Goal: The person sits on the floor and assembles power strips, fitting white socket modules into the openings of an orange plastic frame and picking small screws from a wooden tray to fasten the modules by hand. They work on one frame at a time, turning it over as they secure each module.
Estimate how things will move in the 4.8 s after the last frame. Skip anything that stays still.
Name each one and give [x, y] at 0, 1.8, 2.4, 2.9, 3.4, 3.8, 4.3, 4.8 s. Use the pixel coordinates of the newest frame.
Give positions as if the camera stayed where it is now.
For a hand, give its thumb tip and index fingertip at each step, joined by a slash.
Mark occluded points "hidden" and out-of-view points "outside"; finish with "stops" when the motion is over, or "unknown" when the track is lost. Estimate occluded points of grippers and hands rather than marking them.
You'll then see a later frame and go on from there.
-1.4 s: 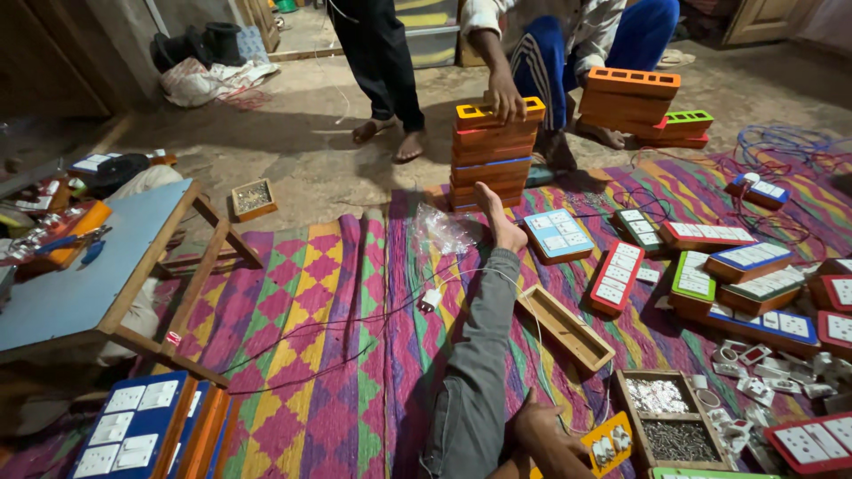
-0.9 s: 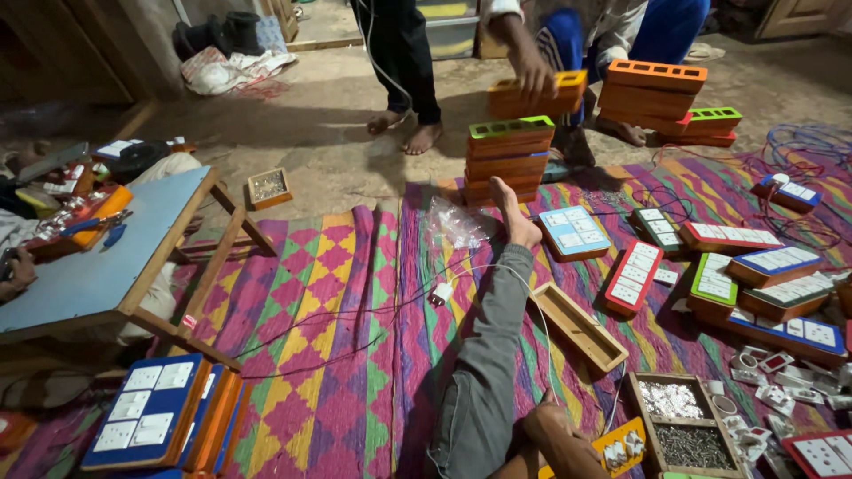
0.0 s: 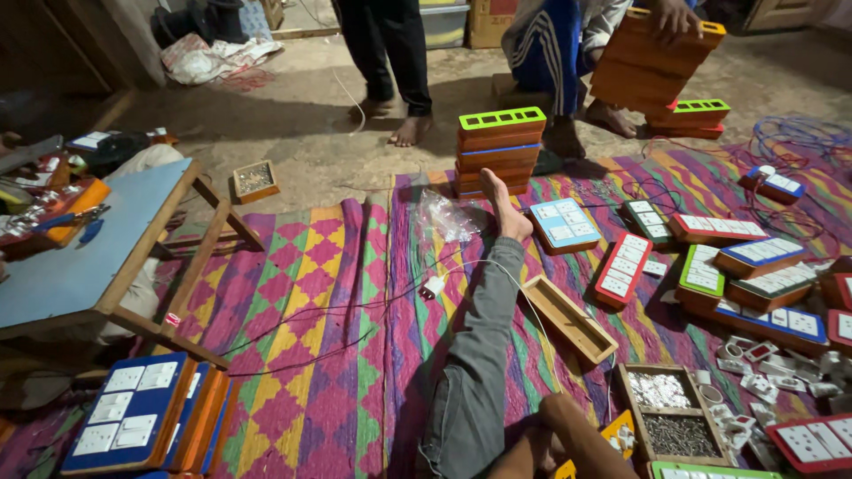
orange plastic socket frame: [610, 442] hidden [548, 413] [540, 395] [536, 384] [536, 386] [535, 387] [556, 387]
white charger with cable: [431, 287] hidden hidden hidden outside outside stops
left hand: [527, 196]/[476, 137] [571, 431]/[578, 454] [554, 399]/[562, 416] [538, 371]/[553, 385] [532, 365]/[547, 380] [532, 368]/[548, 382] [528, 369]/[541, 382] [546, 380]/[558, 398]
right hand: [533, 415]/[546, 420] [436, 311]/[430, 297] unknown

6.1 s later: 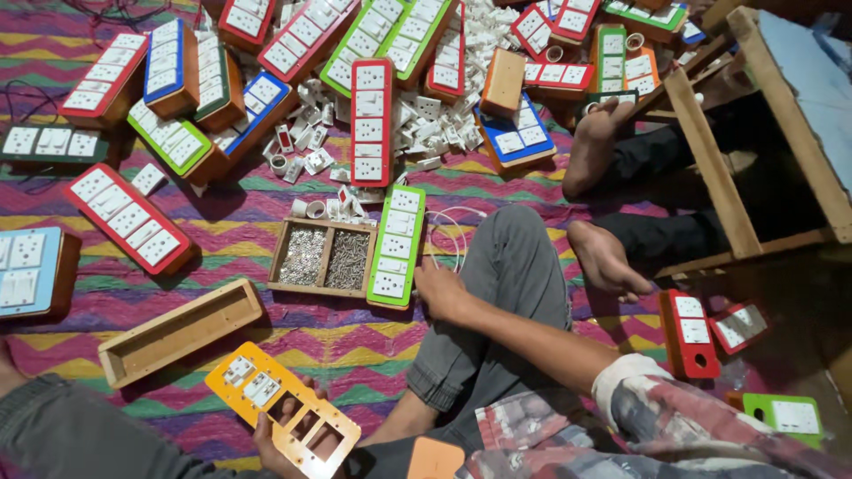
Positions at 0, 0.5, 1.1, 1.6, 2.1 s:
orange plastic socket frame: [282, 410] [285, 412] [243, 422] [106, 404] [116, 402]
white charger with cable: hidden hidden [409, 366] [380, 445] [399, 412]
left hand: [258, 416]/[279, 382] [260, 415]/[287, 393] [193, 405]/[225, 378] [83, 379]/[137, 358] [85, 390]/[133, 361]
right hand: [432, 304]/[422, 273] [430, 307]/[421, 286] [411, 378]/[399, 360] [383, 464]/[373, 447] [416, 420]/[389, 405]

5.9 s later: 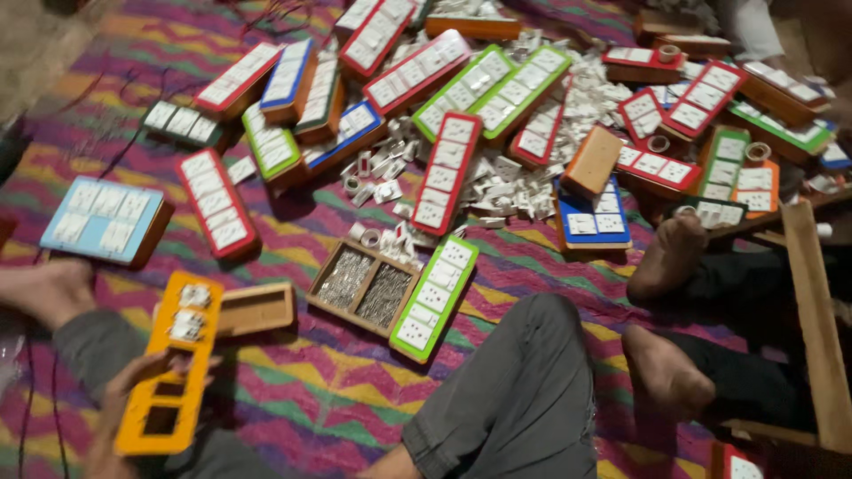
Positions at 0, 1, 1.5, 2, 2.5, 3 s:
orange plastic socket frame: [170, 362] [263, 396] [307, 402] [334, 410] [333, 421] [292, 466]
left hand: [169, 351]/[205, 342] [271, 423]/[280, 406] [305, 422]/[315, 400] [328, 420]/[340, 404] [325, 432]/[341, 415] outside/[297, 448]
right hand: [607, 93]/[595, 76] [289, 394]/[278, 371] [316, 385]/[318, 373] [348, 394]/[348, 385] [348, 416]/[349, 404] [319, 459]/[313, 448]

